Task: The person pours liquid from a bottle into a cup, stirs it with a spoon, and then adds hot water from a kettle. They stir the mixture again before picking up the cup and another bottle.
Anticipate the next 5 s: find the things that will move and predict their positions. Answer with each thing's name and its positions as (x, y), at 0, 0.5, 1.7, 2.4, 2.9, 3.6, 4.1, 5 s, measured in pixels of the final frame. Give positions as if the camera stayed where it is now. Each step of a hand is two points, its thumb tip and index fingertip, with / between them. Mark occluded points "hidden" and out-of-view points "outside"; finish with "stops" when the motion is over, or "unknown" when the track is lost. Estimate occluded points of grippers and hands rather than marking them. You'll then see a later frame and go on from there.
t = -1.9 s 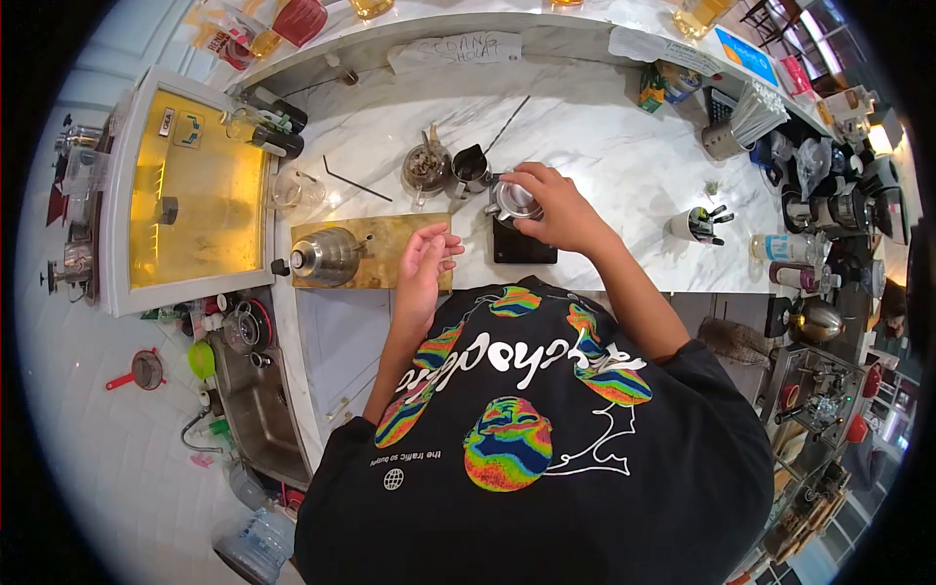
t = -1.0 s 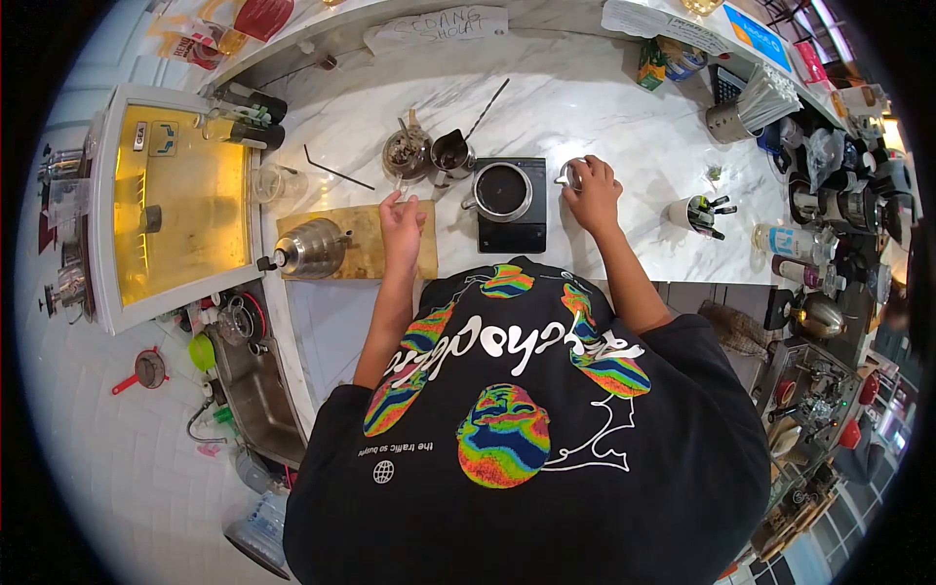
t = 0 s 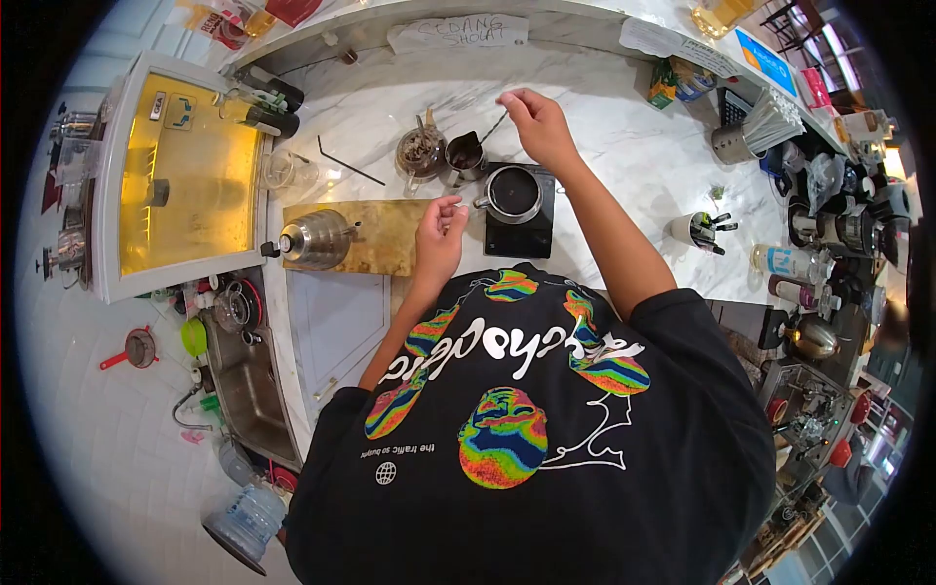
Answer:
long twisted bar spoon: (493, 127) (539, 158) (553, 257) (546, 258) (534, 262) (544, 247) (541, 246) (534, 245)
left hand: (464, 204)/(459, 195) (464, 212)/(459, 201) (487, 193)/(489, 200) (492, 194)/(491, 204) stops
right hand: (504, 95)/(499, 102) (604, 165)/(583, 162) (578, 290)/(570, 282) (567, 299)/(559, 290) (550, 297)/(544, 288) (563, 287)/(559, 280) (569, 285)/(561, 275) (552, 282)/(547, 276)

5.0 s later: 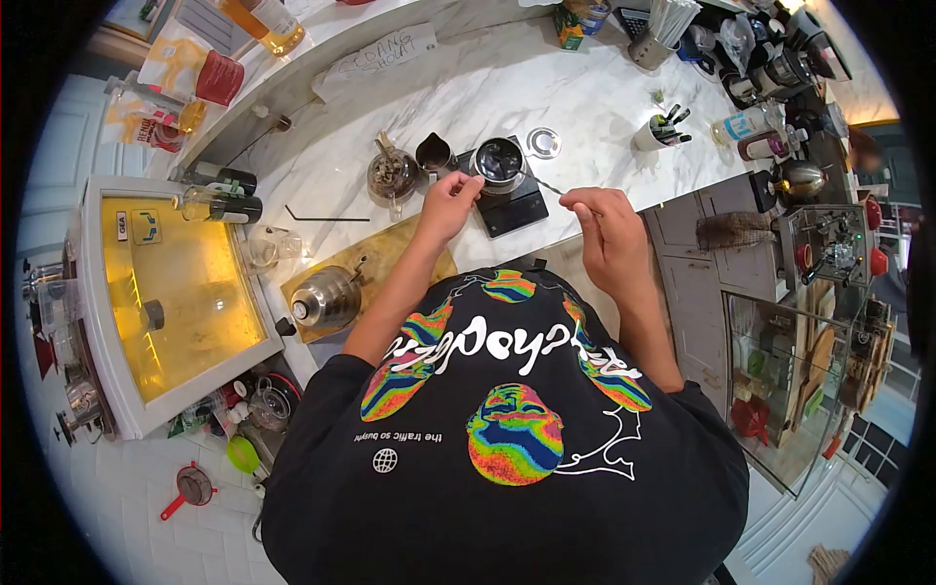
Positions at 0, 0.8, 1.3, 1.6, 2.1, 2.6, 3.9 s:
long twisted bar spoon: (543, 184) (544, 183) (542, 180) (551, 181) (549, 193) (545, 164) (541, 175)
right hand: (577, 202)/(569, 199) (583, 196)/(574, 194) (580, 191)/(570, 190) (588, 197)/(584, 195) (570, 215)/(566, 208) (579, 169)/(570, 170) (584, 183)/(572, 181)

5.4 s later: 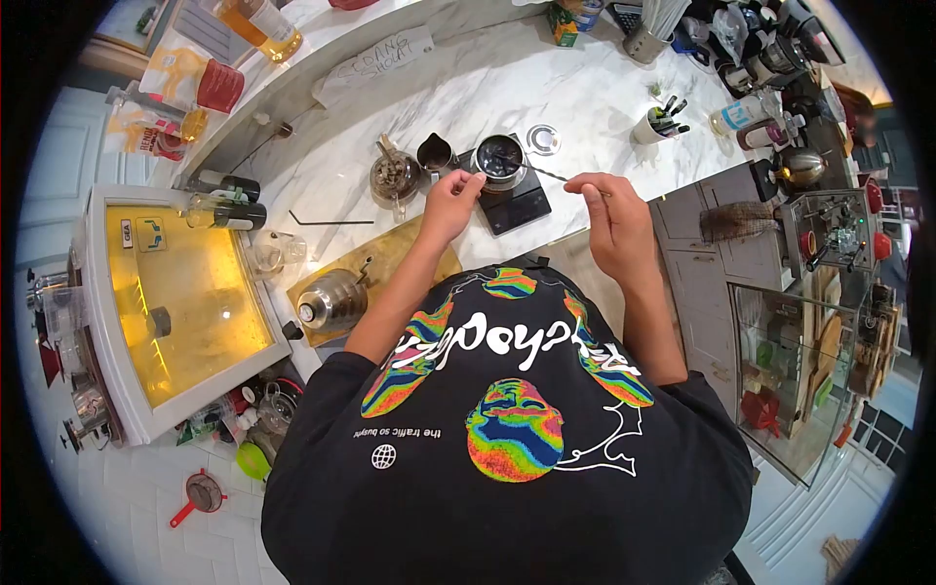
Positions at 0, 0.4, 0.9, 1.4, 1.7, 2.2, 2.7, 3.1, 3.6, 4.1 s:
long twisted bar spoon: (547, 173) (548, 170) (551, 165) (558, 169) (569, 163) (575, 147) (572, 133) (575, 125) (560, 128) (564, 130)
right hand: (585, 184)/(575, 183) (584, 177)/(575, 177) (590, 171)/(578, 172) (596, 176)/(588, 177) (625, 169)/(608, 166) (635, 138)/(620, 139) (623, 104)/(607, 114) (625, 84)/(608, 99) (619, 80)/(603, 92) (633, 87)/(617, 97)

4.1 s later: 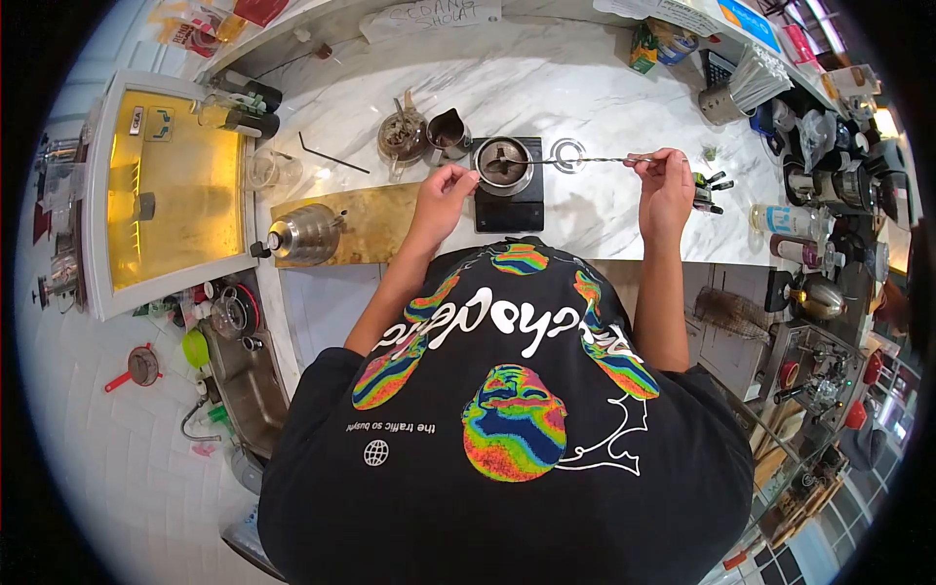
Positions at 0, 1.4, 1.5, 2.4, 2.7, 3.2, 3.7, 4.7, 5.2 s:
long twisted bar spoon: (582, 161) (585, 160) (585, 159) (582, 140) (552, 112) (507, 105) (506, 106) (505, 108) (516, 110)
perforated metal filter press disc: (503, 162) (502, 159) (502, 158) (498, 141) (469, 123) (444, 126) stops
left hand: (476, 172)/(474, 179) (471, 175)/(473, 173) (470, 175)/(473, 172) (467, 180)/(469, 174) (449, 184)/(453, 177) (434, 187)/(440, 181) (439, 184)/(442, 178) stops
right hand: (678, 149)/(655, 152) (686, 159)/(662, 156) (686, 160)/(663, 157) (692, 147)/(668, 143) (662, 104)/(638, 103) (594, 75)/(572, 80) (587, 77)/(564, 83) (585, 77)/(561, 83) (601, 84)/(576, 89)

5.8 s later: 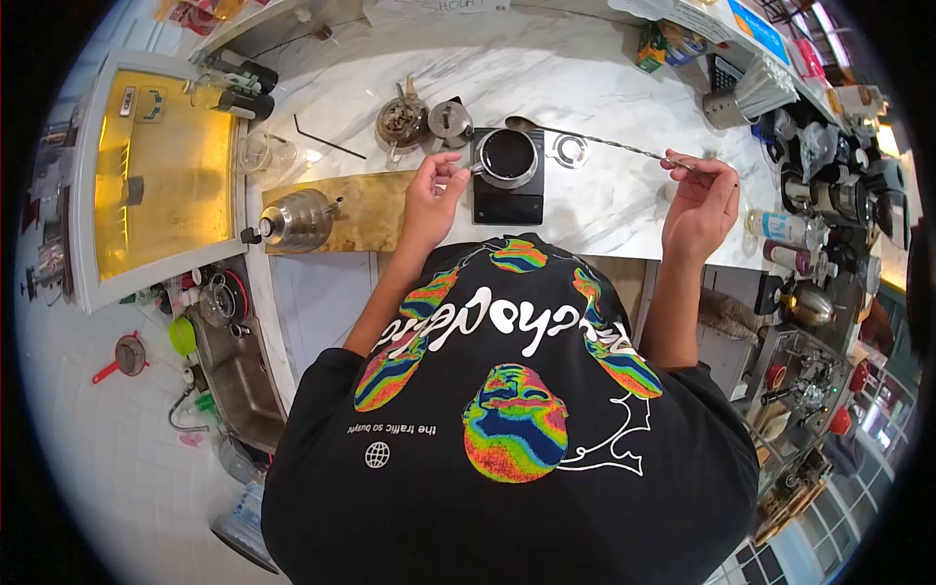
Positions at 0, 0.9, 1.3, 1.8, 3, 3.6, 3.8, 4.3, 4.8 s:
long twisted bar spoon: (611, 143) (558, 196) (544, 197) (532, 216) (520, 217) stops
left hand: (465, 170)/(459, 155) (482, 163)/(469, 172) stops
right hand: (732, 172)/(699, 161) (570, 203)/(567, 197) (547, 209)/(546, 197) (535, 221)/(532, 206) (517, 226)/(518, 216) stops

